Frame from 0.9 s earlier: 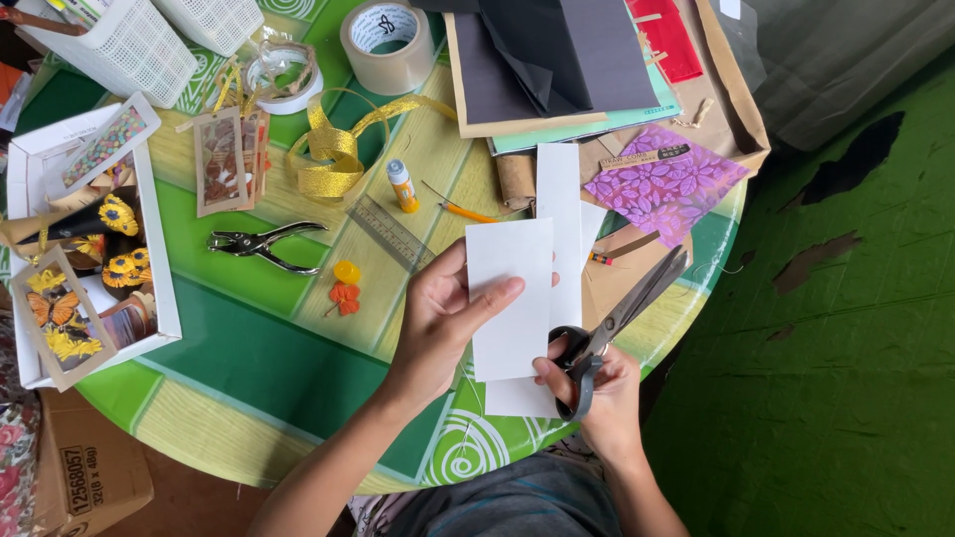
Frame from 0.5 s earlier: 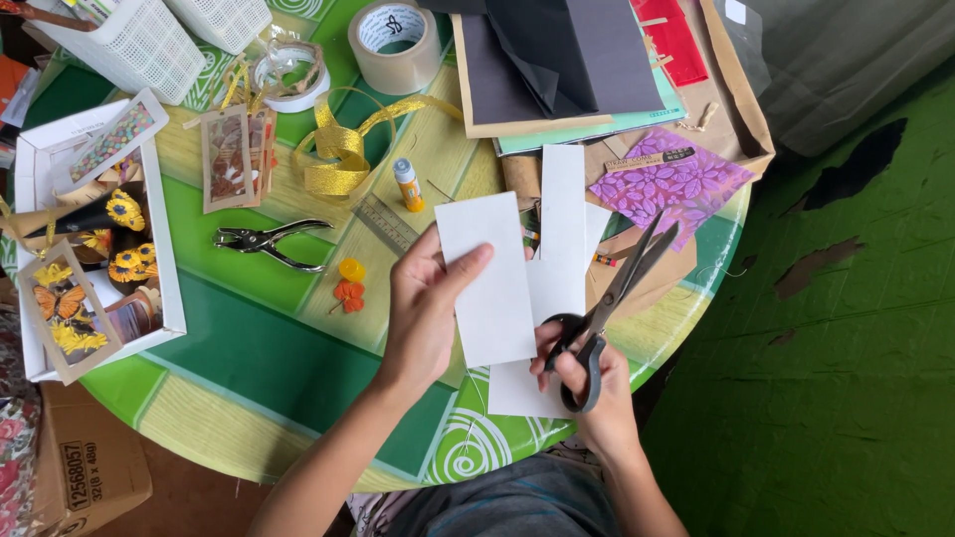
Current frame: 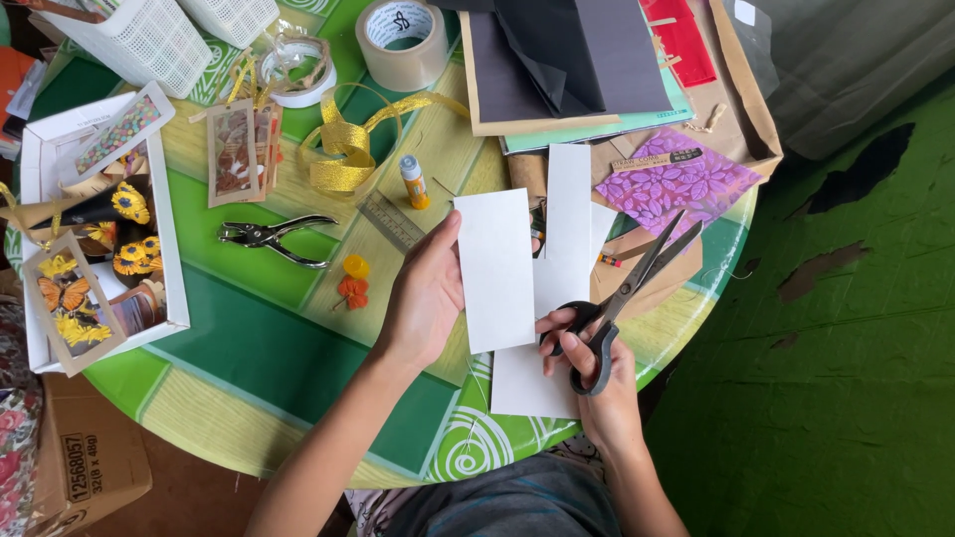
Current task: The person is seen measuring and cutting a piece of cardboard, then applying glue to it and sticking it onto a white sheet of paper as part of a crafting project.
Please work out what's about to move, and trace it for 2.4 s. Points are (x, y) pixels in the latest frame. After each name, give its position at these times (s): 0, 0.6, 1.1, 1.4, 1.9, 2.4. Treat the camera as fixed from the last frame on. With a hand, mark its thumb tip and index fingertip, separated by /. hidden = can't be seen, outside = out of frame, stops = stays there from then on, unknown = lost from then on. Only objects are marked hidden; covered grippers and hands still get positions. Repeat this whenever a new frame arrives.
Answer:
white rectangular card: (495, 270) (487, 267) (494, 274) (504, 282) (524, 322) (520, 328)
black-handled scissors: (613, 307) (604, 307) (596, 313) (591, 317) (588, 344) (588, 340)
left hand: (456, 214)/(512, 208) (489, 237)/(505, 207) (497, 243)/(512, 213) (509, 251)/(537, 236) (545, 302)/(559, 306) (544, 310)/(556, 310)
right hand: (564, 333)/(550, 324) (557, 336)/(547, 337) (537, 346)/(538, 346) (525, 353)/(535, 349) (569, 402)/(551, 361) (574, 400)/(555, 355)

